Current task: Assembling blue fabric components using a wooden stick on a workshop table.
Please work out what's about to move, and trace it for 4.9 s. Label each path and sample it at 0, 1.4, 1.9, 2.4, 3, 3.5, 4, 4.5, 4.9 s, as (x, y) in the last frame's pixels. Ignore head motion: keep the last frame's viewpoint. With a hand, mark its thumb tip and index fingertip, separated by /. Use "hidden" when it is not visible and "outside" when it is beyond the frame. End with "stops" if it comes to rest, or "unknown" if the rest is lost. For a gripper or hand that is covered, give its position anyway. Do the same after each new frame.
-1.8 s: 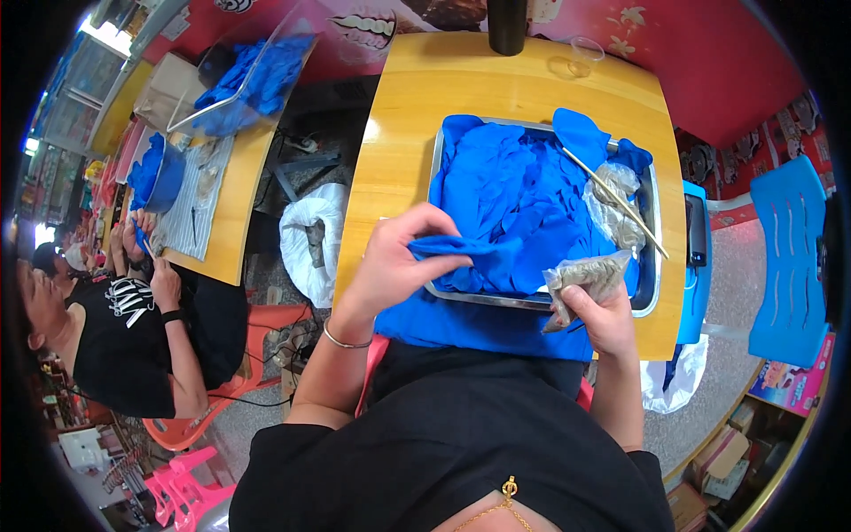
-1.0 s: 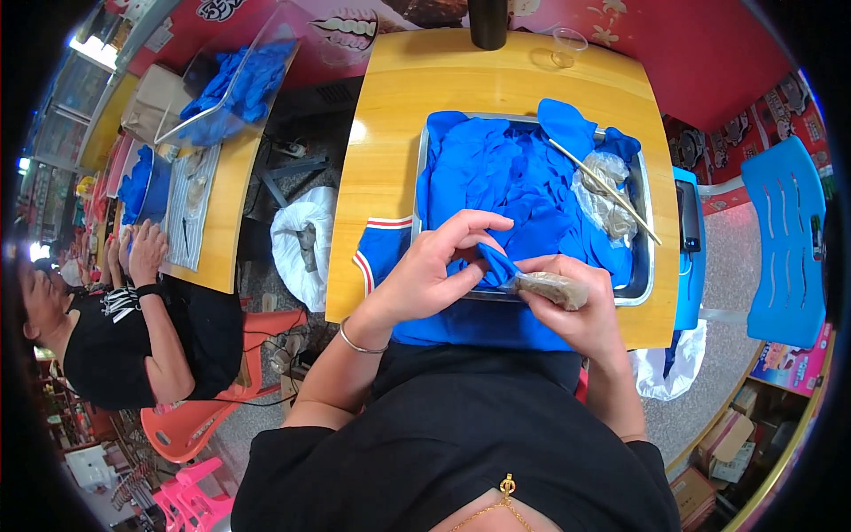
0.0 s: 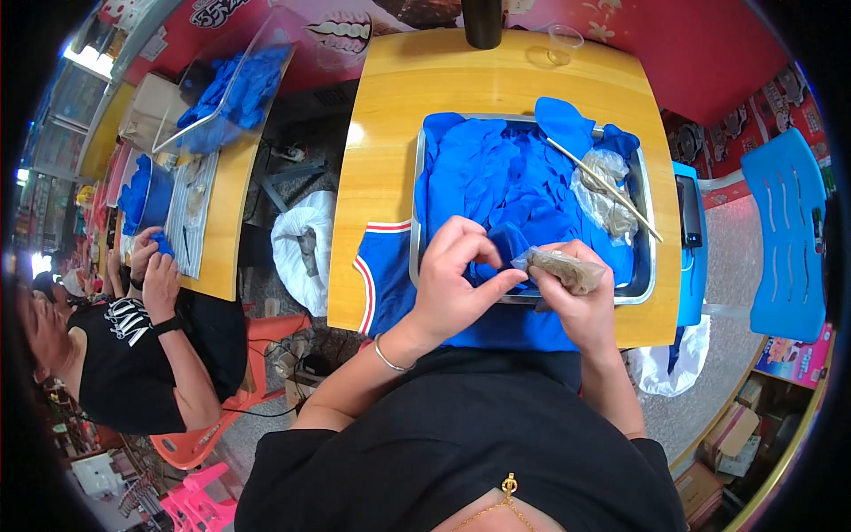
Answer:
small blue fabric pouch: (507, 246) (520, 238) (521, 235) (521, 241) (527, 243) (536, 245) (541, 239) (546, 245) (558, 259)
clear plastic packet of brown filling: (564, 270) (553, 260) (549, 266) (540, 263) (549, 264) (556, 263) (555, 301) (582, 256) (592, 265)
left hand: (523, 273)/(491, 260) (528, 264)/(519, 258) (527, 262)/(520, 258) (524, 257)/(516, 256) (527, 258)/(518, 255) (540, 274)/(532, 268) (542, 266)/(536, 262) (565, 272)/(548, 237) (576, 275)/(584, 244)
right hand: (539, 269)/(545, 266) (539, 263)/(536, 243) (542, 275)/(536, 249) (545, 257)/(535, 244) (542, 253)/(546, 248) (552, 250)/(557, 234) (554, 270)/(541, 256) (582, 258)/(584, 236) (611, 284)/(582, 240)

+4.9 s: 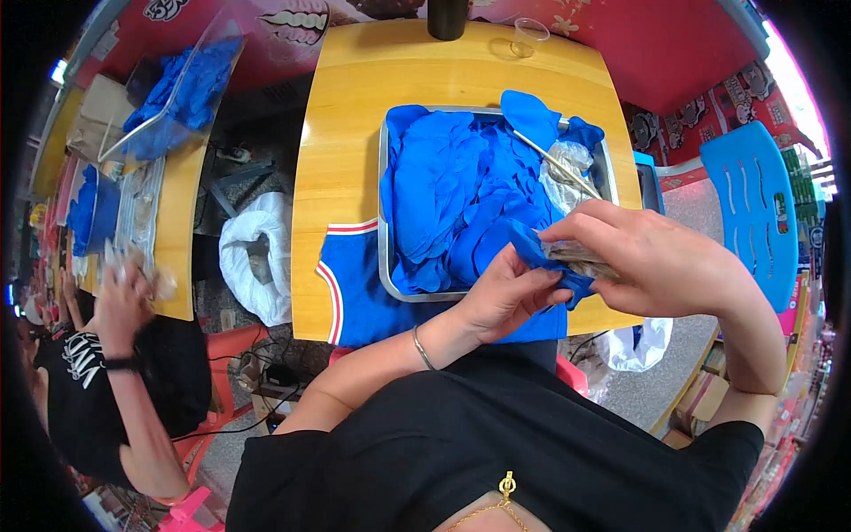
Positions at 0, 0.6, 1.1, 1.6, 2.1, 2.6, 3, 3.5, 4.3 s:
small blue fabric pouch: (537, 253) (532, 233) (539, 249) (542, 236) (568, 224) (560, 257) (547, 260) (543, 259) (507, 292)
clear plastic packet of brown filling: (580, 259) (585, 250) (593, 263) (586, 249) (610, 220) (585, 248) (570, 256) (573, 258) (538, 282)
left hand: (557, 268)/(561, 237) (556, 253)/(557, 219) (566, 276)/(563, 237) (577, 267)/(571, 226) (584, 251)/(595, 265) (561, 250)/(567, 277) (552, 273)/(546, 223) (541, 256)/(538, 248) (487, 299)/(500, 286)
right hand: (598, 276)/(569, 235) (615, 257)/(580, 234) (612, 261)/(574, 244) (597, 257)/(573, 220) (621, 246)/(601, 235) (597, 250)/(604, 240) (577, 257)/(591, 251) (567, 280)/(565, 233) (541, 281)/(534, 268)

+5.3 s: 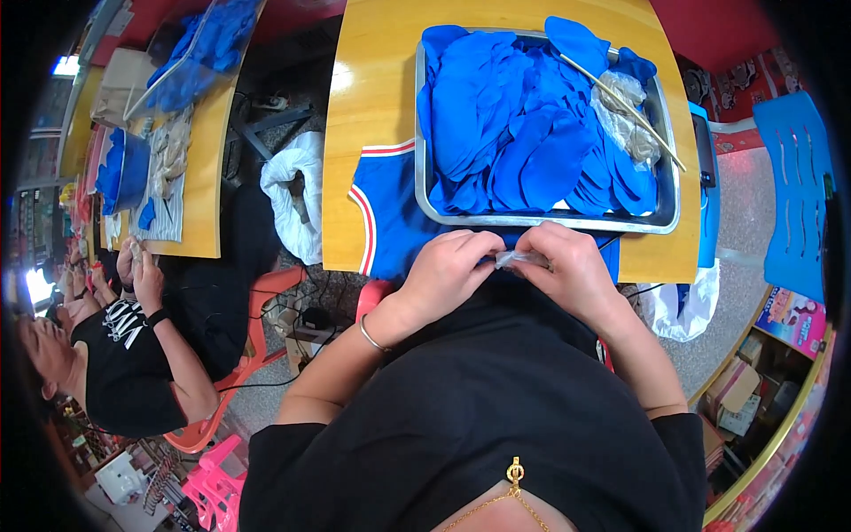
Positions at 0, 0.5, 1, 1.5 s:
small blue fabric pouch: (510, 242) (489, 252) hidden hidden
left hand: (498, 261)/(499, 250) (496, 257)/(503, 233) (499, 255)/(504, 241) (502, 258)/(498, 248)

